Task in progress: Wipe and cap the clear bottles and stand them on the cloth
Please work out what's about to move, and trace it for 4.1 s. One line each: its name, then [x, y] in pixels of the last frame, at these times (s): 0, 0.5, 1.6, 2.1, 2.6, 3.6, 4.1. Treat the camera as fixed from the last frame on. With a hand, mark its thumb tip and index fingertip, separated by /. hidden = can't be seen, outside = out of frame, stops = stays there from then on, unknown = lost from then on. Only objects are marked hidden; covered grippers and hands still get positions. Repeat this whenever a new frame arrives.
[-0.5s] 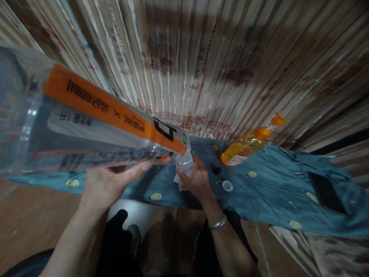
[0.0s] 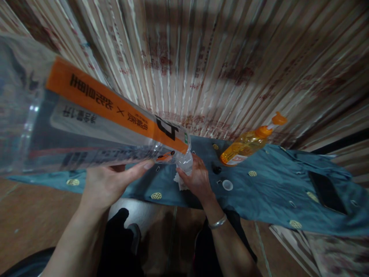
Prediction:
large clear bottle with orange label: [86, 120] [88, 117] [91, 114] [102, 126] [135, 147] [143, 147] [144, 146]
left hand: [149, 163]/[140, 158] [152, 161]/[141, 155] [163, 165]/[148, 154] [128, 138]/[129, 138] [122, 150]/[138, 145] [136, 155]/[156, 148] [139, 167]/[149, 165]

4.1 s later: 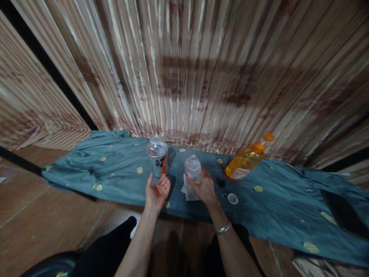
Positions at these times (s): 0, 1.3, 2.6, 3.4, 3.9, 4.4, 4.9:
small clear bottle with pink label: [193, 170] [184, 172] [195, 175] [196, 176] stops
white tissue: [190, 191] [193, 186] [201, 163] [207, 168] [198, 174] [190, 174] [208, 175]
left hand: [154, 175]/[163, 173] [192, 186]/[183, 171] [201, 188]/[193, 173] [200, 185]/[194, 169] [193, 180]/[193, 176] [202, 187]/[195, 179] [202, 188]/[194, 176]
right hand: [189, 176]/[196, 166] [196, 184]/[200, 175] [205, 167]/[200, 160] [207, 175]/[204, 166] [194, 183]/[189, 174] [191, 160]/[187, 157] [198, 168]/[197, 171]

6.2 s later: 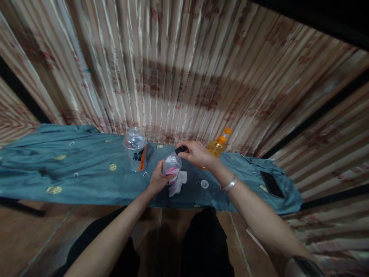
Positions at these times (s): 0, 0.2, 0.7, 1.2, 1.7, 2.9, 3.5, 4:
black bottle cap: [181, 150] [174, 154] [173, 155] [172, 156] [171, 154] [172, 156] [171, 156] [175, 154]
right hand: [180, 154]/[176, 149] [178, 156]/[170, 153] [173, 160]/[168, 150] [174, 159]/[171, 154] [170, 157]/[174, 153] [172, 160]/[171, 152] [172, 158]/[173, 154] [180, 180]/[186, 169]

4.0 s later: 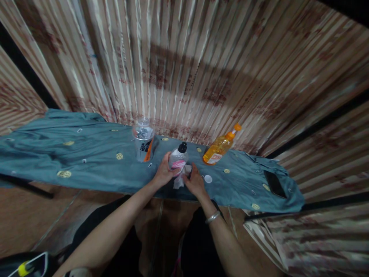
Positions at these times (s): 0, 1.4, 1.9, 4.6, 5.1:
small clear bottle with pink label: [178, 160] [178, 160] [181, 161] [188, 164] [225, 163]
white tissue: [182, 178] [185, 163] [187, 169] hidden [176, 175]
black bottle cap: [183, 147] [182, 146] [186, 146] [190, 154] [240, 154]
left hand: [180, 169]/[174, 153] [173, 171]/[174, 155] [174, 168]/[177, 151] [195, 176]/[191, 150] [219, 175]/[215, 163]
right hand: [185, 173]/[191, 162] [186, 165]/[188, 153] [190, 165]/[191, 155] [181, 176]/[191, 158] [212, 165]/[219, 166]

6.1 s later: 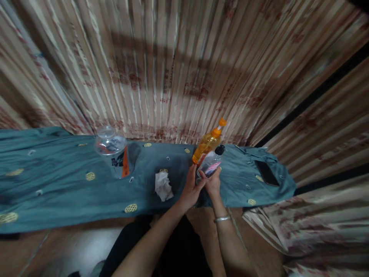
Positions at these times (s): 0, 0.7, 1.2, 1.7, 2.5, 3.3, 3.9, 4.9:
large clear bottle with orange label: [114, 153] [114, 153] [114, 161] [117, 152] [139, 167] [137, 173] stops
white bottle cap: hidden [200, 189] [198, 187] [198, 188] [139, 153] [116, 171] [134, 169] [132, 166]
left hand: [204, 179]/[197, 165] [166, 205]/[159, 186] [120, 191]/[96, 177] [130, 165]/[97, 150] [134, 179]/[125, 161] [130, 186]/[126, 165] stops
right hand: [200, 170]/[216, 166] [200, 192]/[208, 183] [192, 186]/[201, 182] [195, 187]/[201, 183] [151, 161]/[146, 147] [143, 175]/[134, 165] [144, 171]/[151, 164] [143, 168]/[145, 159]

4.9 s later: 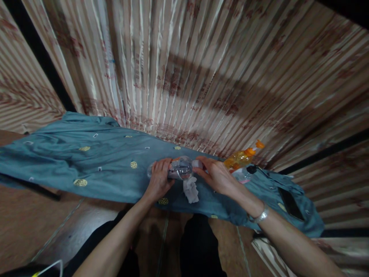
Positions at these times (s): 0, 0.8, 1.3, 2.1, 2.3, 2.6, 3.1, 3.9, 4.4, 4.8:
large clear bottle with orange label: [174, 168] [176, 167] [172, 162] [183, 178] [182, 174] [185, 171] [185, 175] [180, 170] [177, 167] [190, 178]
white tissue: [191, 189] [196, 169] [184, 174] [196, 156] [194, 166] [196, 154] [196, 159] [203, 164] [187, 160] [203, 156]
white bottle cap: [197, 165] [183, 145] [174, 133] [186, 147] [180, 140] [176, 139] [178, 142] [175, 140] [174, 139] [188, 145]
left hand: [171, 178]/[173, 160] [178, 176]/[170, 158] [175, 166]/[163, 154] [188, 173]/[182, 166] [183, 166]/[178, 163] [185, 166]/[182, 164] [184, 167]/[184, 169] unknown
right hand: [194, 168]/[193, 161] [193, 164]/[194, 156] [181, 161]/[173, 163] [195, 155]/[190, 151] [194, 156]/[184, 159] [191, 159]/[189, 152] [194, 157]/[185, 157] [202, 155]/[192, 157] [183, 169]/[184, 156] [201, 153]/[191, 153]

